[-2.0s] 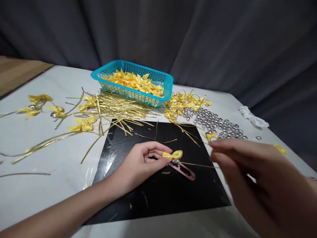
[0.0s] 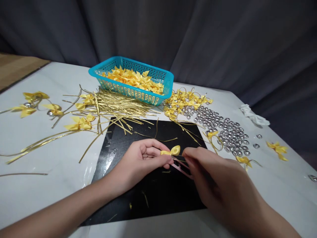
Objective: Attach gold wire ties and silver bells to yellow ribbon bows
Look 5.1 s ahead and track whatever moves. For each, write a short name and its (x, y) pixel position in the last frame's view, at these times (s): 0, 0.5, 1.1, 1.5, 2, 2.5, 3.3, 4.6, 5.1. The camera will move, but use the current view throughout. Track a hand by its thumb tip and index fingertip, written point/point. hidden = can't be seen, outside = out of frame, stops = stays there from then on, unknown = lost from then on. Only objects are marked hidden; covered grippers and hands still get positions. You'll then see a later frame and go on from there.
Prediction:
yellow ribbon bow: (172, 151) (172, 152) (171, 149) (171, 147) (175, 156) (175, 153) (171, 155) hidden (178, 170)
thin gold thread: (180, 160) (180, 160) (175, 157) hidden hidden hidden (171, 181) (190, 164) (205, 170)
left hand: (176, 157)/(171, 155) (176, 156)/(171, 155) (173, 153)/(165, 155) (165, 161)/(174, 169) (171, 169)/(177, 178) (168, 163)/(173, 166) (165, 166)/(171, 172) unknown
right hand: (191, 161)/(182, 165) (191, 161)/(181, 165) (183, 162)/(178, 168) (179, 162)/(174, 161) (180, 169)/(172, 163) (176, 168)/(170, 164) (179, 159)/(173, 158) (196, 148)/(193, 156) unknown

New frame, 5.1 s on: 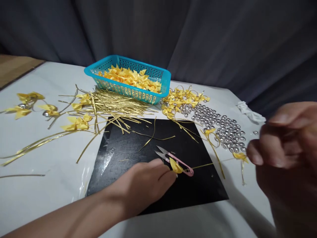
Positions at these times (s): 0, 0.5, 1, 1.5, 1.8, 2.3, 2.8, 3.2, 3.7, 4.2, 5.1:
yellow ribbon bow: (176, 167) (176, 166) (169, 154) (168, 159) (170, 159) (172, 156) (175, 160) (171, 158) (167, 155) (170, 153) (169, 149)
silver bell: hidden hidden (170, 158) (171, 156) (171, 151) (169, 149) (176, 158) (171, 150) (171, 159) (169, 159) (169, 152)
thin gold thread: (202, 166) (203, 166) (186, 159) (190, 156) (192, 155) (196, 152) (198, 154) hidden hidden hidden (189, 150)
left hand: (172, 173)/(182, 177) (168, 172)/(190, 172) (170, 158)/(161, 159) (173, 159)/(168, 157) (169, 154)/(170, 157) (171, 154)/(167, 159) (174, 159)/(165, 163) (173, 155)/(168, 162) (170, 153)/(168, 162) (167, 148)/(166, 160) (165, 145)/(165, 156)

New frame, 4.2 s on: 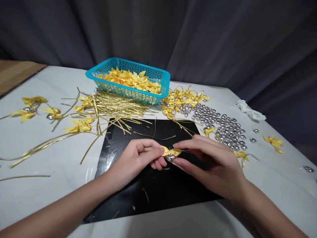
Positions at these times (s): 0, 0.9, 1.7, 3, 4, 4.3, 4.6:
silver bell: (170, 158) (170, 152) (170, 153) hidden (171, 160) (168, 151) (166, 142)
left hand: (168, 148)/(167, 159) (166, 145)/(166, 156) (169, 150)/(168, 160) (167, 147)/(166, 154) (169, 149)/(163, 160) (170, 148)/(169, 161) (169, 148)/(167, 151)

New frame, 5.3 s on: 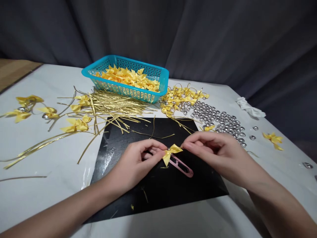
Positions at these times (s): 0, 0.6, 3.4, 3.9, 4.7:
yellow ribbon bow: (171, 153) (175, 172) (166, 158) (163, 160) (165, 165)
thin gold thread: (181, 148) (180, 161) (178, 146) (170, 147) (175, 153)
left hand: (168, 150)/(169, 153) (166, 171)/(163, 178) (170, 158)/(163, 154) (170, 165)/(164, 156) (168, 172)/(163, 168)
right hand: (180, 144)/(182, 153) (178, 151)/(183, 157) (180, 144)/(182, 168) (166, 152)/(166, 158) (183, 132)/(186, 139)

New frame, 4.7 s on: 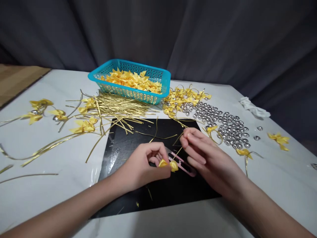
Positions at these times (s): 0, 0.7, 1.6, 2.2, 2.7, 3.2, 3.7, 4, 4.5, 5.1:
yellow ribbon bow: (168, 165) (160, 162) (154, 163) stops
thin gold thread: (177, 153) (172, 145) (171, 128) stops
gold wire tie: hidden (155, 107) (139, 118) (129, 143) (156, 130) (168, 162) (156, 141) (174, 141) (163, 143) (169, 129)
left hand: (171, 171)/(166, 167) (157, 160)/(161, 160) (134, 111)/(145, 116) (142, 135)/(144, 124) (148, 130)/(152, 123) (150, 132)/(154, 127) (153, 136)/(157, 138) (156, 138)/(168, 128) (156, 140)/(163, 128) (151, 127)/(164, 117)
right hand: (185, 132)/(188, 139) (163, 108)/(160, 110) (147, 116)/(142, 120) (159, 138)/(154, 147) (160, 137)/(156, 119) (164, 152)/(153, 143) (162, 159)/(150, 157) (171, 142)/(161, 148) (182, 127)/(168, 127) (192, 126)/(181, 129)

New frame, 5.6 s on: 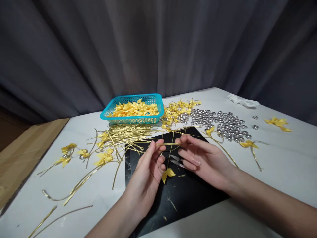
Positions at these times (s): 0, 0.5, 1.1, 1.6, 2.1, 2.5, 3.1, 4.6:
yellow ribbon bow: (168, 174) (168, 174) (168, 174) (168, 174) (168, 174) (168, 174) (168, 174) (168, 158)
thin gold thread: (170, 153) (170, 153) (170, 153) (170, 153) (170, 153) (170, 153) (170, 153) (173, 140)
gold wire tie: (170, 144) (170, 151) (171, 169) (173, 170) (172, 160) (172, 161) (167, 161) (170, 156)
left hand: (154, 144)/(160, 141) (158, 150)/(152, 163) (168, 170)/(157, 181) (168, 164)/(161, 175) (172, 156)/(173, 172) (172, 158)/(172, 171) (169, 158)/(166, 170) (170, 158)/(171, 160)
right hand: (185, 137)/(182, 142) (178, 148)/(182, 157) (171, 163)/(181, 170) (171, 158)/(180, 167) (168, 160)/(176, 166) (169, 159)/(175, 166) (166, 160)/(168, 162) (172, 157)/(173, 162)

